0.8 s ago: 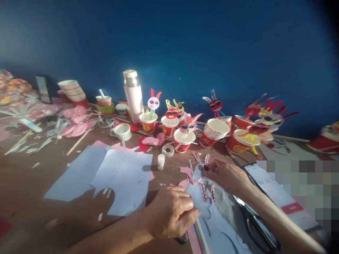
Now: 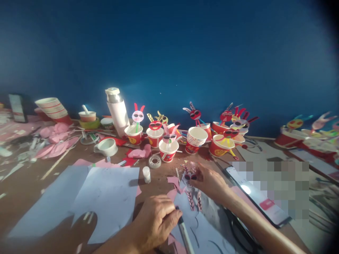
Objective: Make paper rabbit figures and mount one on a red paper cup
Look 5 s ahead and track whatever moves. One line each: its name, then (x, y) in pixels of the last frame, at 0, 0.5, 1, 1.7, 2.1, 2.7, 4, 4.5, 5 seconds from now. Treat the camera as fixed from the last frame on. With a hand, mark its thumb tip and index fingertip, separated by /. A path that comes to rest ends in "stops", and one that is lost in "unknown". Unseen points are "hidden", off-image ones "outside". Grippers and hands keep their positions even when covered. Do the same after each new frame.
white paper rabbit head with striped ears: (189, 176) (184, 191) (176, 194) (218, 160) (198, 171) (198, 179) stops
white marker with black cap: (185, 234) (185, 234) (185, 234) (185, 234) (185, 234) (185, 234) hidden (226, 205) (223, 210)
black pen cap: (165, 253) (165, 253) (165, 253) (165, 253) (165, 253) (165, 253) hidden hidden (167, 187)
left hand: (180, 211)/(166, 222) (182, 207)/(180, 193) (177, 194)/(173, 200) (160, 182)/(161, 197) (151, 179)/(150, 196) (147, 179)/(149, 194) (164, 197)/(167, 193) (166, 190)/(167, 183) (158, 196)/(157, 205)
right hand: (193, 180)/(198, 178) (186, 193)/(194, 199) (182, 196)/(181, 202) (223, 162)/(222, 168) (204, 172)/(206, 178) unknown

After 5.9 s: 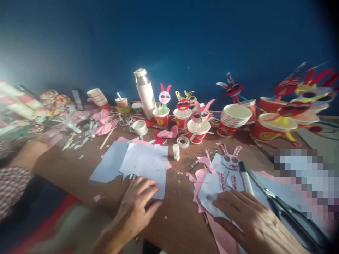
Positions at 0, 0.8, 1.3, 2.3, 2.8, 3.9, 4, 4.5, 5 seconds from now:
white paper sheet with round cutout: (145, 166) (143, 168) (172, 202) (197, 198) (202, 204) stops
left hand: (156, 197)/(160, 191) (138, 195)/(143, 195) unknown
right hand: (221, 211)/(214, 210) (211, 210)/(206, 204) (209, 213)/(191, 207) (231, 198)/(219, 199) (231, 196)/(221, 200) (232, 197)/(221, 201) (232, 197)/(222, 201) (230, 197)/(225, 203) (230, 194)/(219, 198)

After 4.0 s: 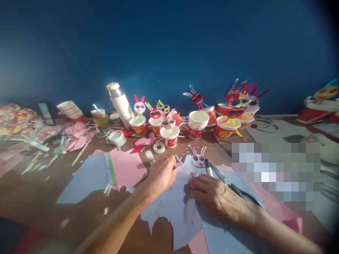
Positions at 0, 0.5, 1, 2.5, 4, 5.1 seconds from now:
small white glue stick: (150, 157) (150, 157) (150, 157) (165, 205) (173, 213) (175, 214)
left hand: (173, 169)/(175, 168) (179, 153)/(185, 151) (144, 167)/(147, 165) (167, 211)/(172, 202) (172, 214)/(178, 207) (174, 215)/(177, 209)
right hand: (197, 193)/(191, 199) (196, 193)/(193, 200) (197, 190)/(189, 196) (187, 206)/(177, 196) (234, 160)/(227, 159) (198, 158)/(199, 161)

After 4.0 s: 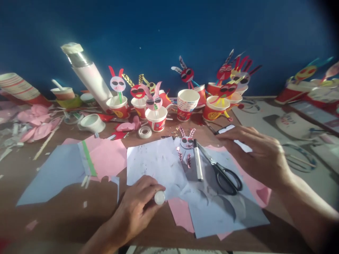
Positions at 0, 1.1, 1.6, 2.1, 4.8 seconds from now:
right hand: (224, 141)/(217, 141) (186, 141)/(186, 144) (174, 138)/(164, 134) (194, 127)/(196, 128) unknown

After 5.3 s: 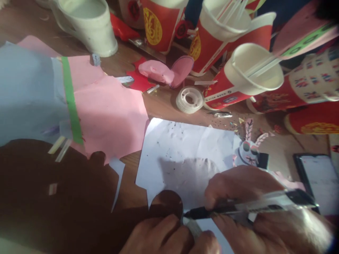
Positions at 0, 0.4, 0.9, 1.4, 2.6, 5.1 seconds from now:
clear pen with black grip: (252, 206) (274, 238) outside outside outside hidden

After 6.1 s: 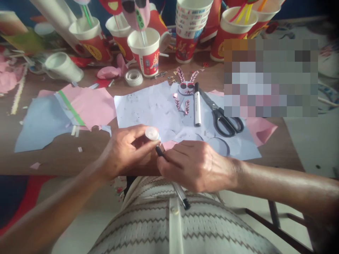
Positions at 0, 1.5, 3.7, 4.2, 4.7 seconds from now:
small white glue stick: (152, 134) (155, 136) hidden (149, 145) (114, 112)
clear pen with black grip: (173, 178) (193, 155) (156, 109) (181, 85) (188, 126)
right hand: (166, 165)/(166, 167) (177, 151)/(172, 153) (147, 122)/(143, 122) (180, 94)/(171, 94) (183, 127)/(170, 122)

